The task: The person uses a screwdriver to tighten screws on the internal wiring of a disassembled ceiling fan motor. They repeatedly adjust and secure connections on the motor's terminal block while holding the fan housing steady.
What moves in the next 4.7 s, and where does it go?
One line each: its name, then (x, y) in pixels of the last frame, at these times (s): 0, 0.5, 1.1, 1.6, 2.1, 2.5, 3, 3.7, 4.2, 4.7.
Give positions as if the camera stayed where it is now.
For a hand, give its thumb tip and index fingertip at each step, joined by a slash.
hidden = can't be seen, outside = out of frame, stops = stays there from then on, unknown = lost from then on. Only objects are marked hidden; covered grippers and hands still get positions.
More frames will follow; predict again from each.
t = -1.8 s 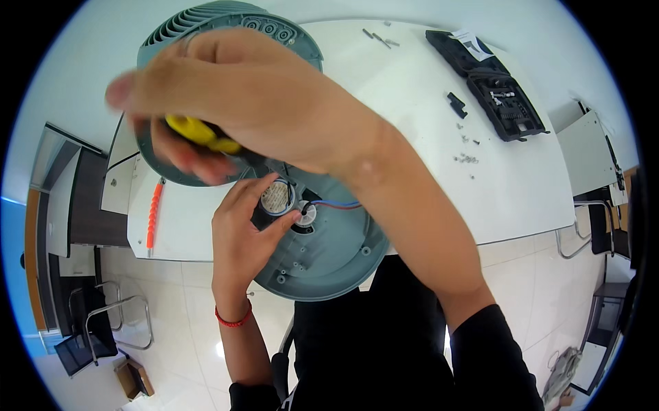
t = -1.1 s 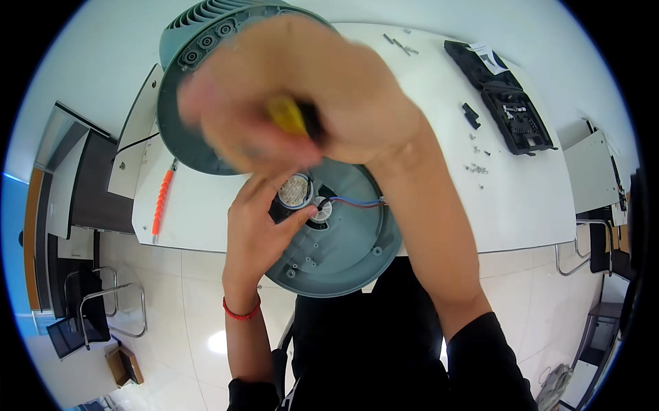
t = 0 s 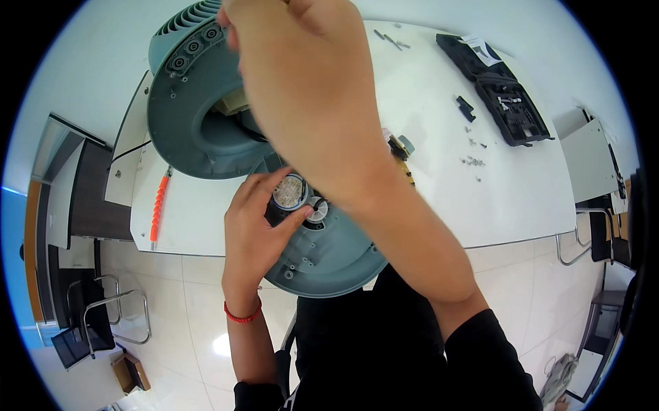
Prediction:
yellow and black screwdriver: (255, 69) (268, 125) (244, 74) (244, 73) (238, 64) (232, 72) (251, 52) (228, 65) (246, 59) (245, 63)
left hand: (305, 210)/(289, 172) (308, 211)/(289, 171) (279, 153)/(271, 152) (279, 156)/(269, 148) (278, 156)/(266, 143) (280, 161)/(268, 150) (274, 162)/(269, 152) (282, 160)/(268, 146) stops
right hand: (164, 11)/(197, 3) (141, 79)/(175, 90) (192, 71)/(173, 60) (194, 103)/(187, 49) (200, 106)/(185, 53) (202, 108)/(177, 72) (221, 89)/(198, 42) (196, 131)/(197, 34) (205, 98)/(201, 24) (209, 99)/(196, 30)

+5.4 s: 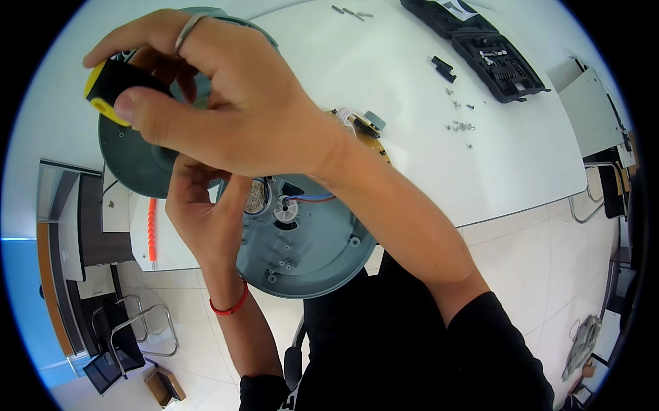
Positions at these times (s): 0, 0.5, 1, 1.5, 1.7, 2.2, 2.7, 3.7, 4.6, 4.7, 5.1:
yellow and black screwdriver: (139, 87) (217, 81) (319, 45) (579, 174) (587, 255) (572, 272) (512, 290) (368, 280) (337, 300) (335, 300) (325, 301)
yellow circuit board: (364, 135) (364, 135) (364, 135) (364, 135) (364, 135) (364, 135) (364, 135) (364, 135) (358, 154) (357, 154) (359, 148)
small silver screw: hidden hidden (298, 178) hidden hidden hidden (449, 145) stops
left hand: (248, 163)/(216, 140) (232, 177)/(230, 151) (281, 186)/(274, 158) (401, 240)/(407, 218) (477, 214)/(486, 199) (462, 158)/(469, 146) (267, 229)/(243, 196) (272, 212)/(244, 182) (235, 188)/(218, 172) (232, 184)/(215, 172) (232, 172)/(217, 172)
right hand: (131, 124)/(113, 76) outside unknown

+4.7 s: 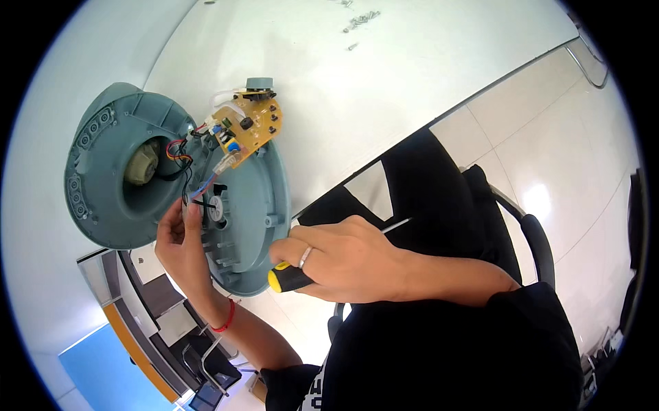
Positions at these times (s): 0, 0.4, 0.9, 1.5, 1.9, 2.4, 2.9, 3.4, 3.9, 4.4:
yellow and black screwdriver: (301, 273) (286, 278) (278, 284) (297, 264) (345, 233) outside (128, 309) (158, 192) (178, 158) (107, 215)
round gray-green fan base plate: (240, 216) (233, 213) (230, 211) (239, 206) (240, 205) (219, 217) (211, 228) (200, 239) stops
yellow circuit board: (243, 127) (238, 122) (239, 115) (242, 114) (230, 116) (208, 135) (197, 150) (177, 171) stops
left hand: (191, 205)/(181, 201) (183, 197)/(181, 200) (183, 199)/(181, 196) (192, 196)/(183, 189) (218, 214)/(194, 190) (219, 220)/(197, 192) (222, 218)/(201, 191) (238, 237)/(211, 219) stops
right hand: (296, 281)/(286, 257) (289, 281)/(275, 256) (284, 277)/(271, 255) (298, 270)/(285, 242) (332, 245)/(321, 222) outside/(538, 297) (114, 346)/(105, 268) (91, 182)/(122, 141) (106, 119)/(132, 112) (73, 216)/(92, 180)

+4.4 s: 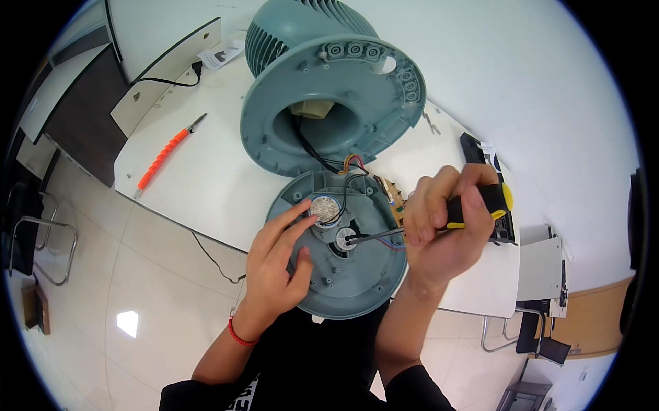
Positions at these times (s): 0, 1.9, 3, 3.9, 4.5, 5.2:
yellow and black screwdriver: (453, 215) (425, 229) (399, 237) (386, 240) (397, 252) (415, 223)
left hand: (298, 251)/(312, 220) (295, 240)/(316, 215) (297, 242)/(317, 216) (299, 244)/(319, 217) (300, 243)/(319, 215) (318, 248)/(338, 219)
right hand: (477, 190)/(465, 188) (530, 210)/(499, 193) (501, 185)/(461, 198) (494, 150)/(452, 155) (504, 141)/(470, 161) (490, 191)/(447, 188)

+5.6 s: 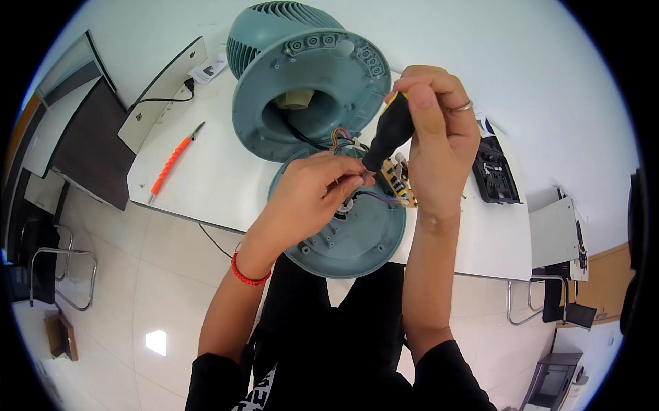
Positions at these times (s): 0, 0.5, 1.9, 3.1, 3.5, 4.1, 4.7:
yellow and black screwdriver: (384, 144) (402, 140) (407, 143) (393, 126) (400, 132) (500, 192) (575, 279)
left hand: (355, 180)/(363, 173) (364, 182)/(361, 173) (367, 194)/(356, 184) (360, 195)/(347, 184) (343, 200)/(345, 181) (360, 226)/(362, 215) (445, 229)/(451, 221)
right hand: (404, 92)/(406, 83) (392, 132)/(409, 81) (365, 136)/(395, 69) (365, 129)/(390, 66) (375, 138)/(396, 79) (547, 196)/(562, 143) (605, 313)/(621, 280)

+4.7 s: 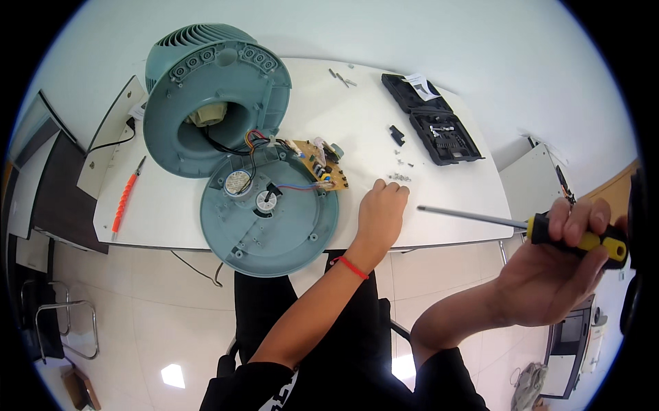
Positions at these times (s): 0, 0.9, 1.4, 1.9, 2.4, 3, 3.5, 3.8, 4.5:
yellow and black screwdriver: (546, 229) (296, 122) (282, 128) (278, 121) (264, 123) (243, 151) (269, 119) (236, 132) (221, 122)
left hand: (397, 205)/(401, 195) (266, 188)/(273, 170) (269, 186)/(270, 174) (266, 188)/(268, 176) (267, 192)/(267, 179) (270, 197)/(261, 192) (275, 192)/(274, 177) (268, 191)/(266, 183) (263, 192)/(263, 180)
right hand: (600, 267)/(615, 218) (308, 98)/(322, 50) (279, 107)/(294, 64) (270, 109)/(277, 63) (263, 126)/(252, 82) (227, 118)/(241, 133) (293, 64)/(270, 106) (241, 76)/(228, 69) (213, 136)/(214, 76)

